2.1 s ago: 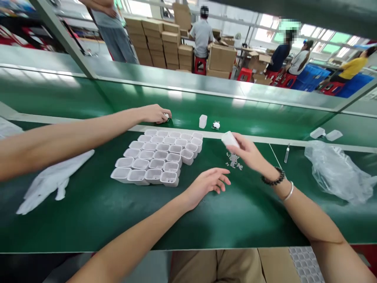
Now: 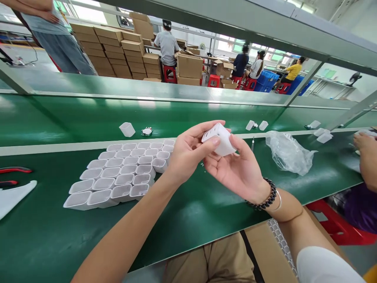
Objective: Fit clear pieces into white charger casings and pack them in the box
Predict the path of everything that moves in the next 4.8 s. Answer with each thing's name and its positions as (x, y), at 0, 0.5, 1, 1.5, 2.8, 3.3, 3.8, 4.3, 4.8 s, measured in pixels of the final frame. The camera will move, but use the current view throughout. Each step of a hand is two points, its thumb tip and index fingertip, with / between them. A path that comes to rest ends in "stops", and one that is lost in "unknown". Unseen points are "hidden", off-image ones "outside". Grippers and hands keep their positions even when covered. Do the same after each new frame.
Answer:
white charger casing: (219, 140) (221, 141) (224, 142) (224, 144) (232, 122) (238, 129) (242, 122) stops
left hand: (221, 141)/(225, 125) (221, 140)/(226, 129) (222, 145)/(227, 129) (223, 148)/(225, 132) (193, 135)/(204, 116) unknown
right hand: (230, 134)/(217, 134) (230, 138)/(219, 139) (233, 141)/(220, 138) (232, 143)/(217, 139) (225, 132)/(234, 113) (236, 127)/(238, 125) (238, 118)/(248, 108) (188, 174)/(188, 167) (195, 154)/(193, 155)

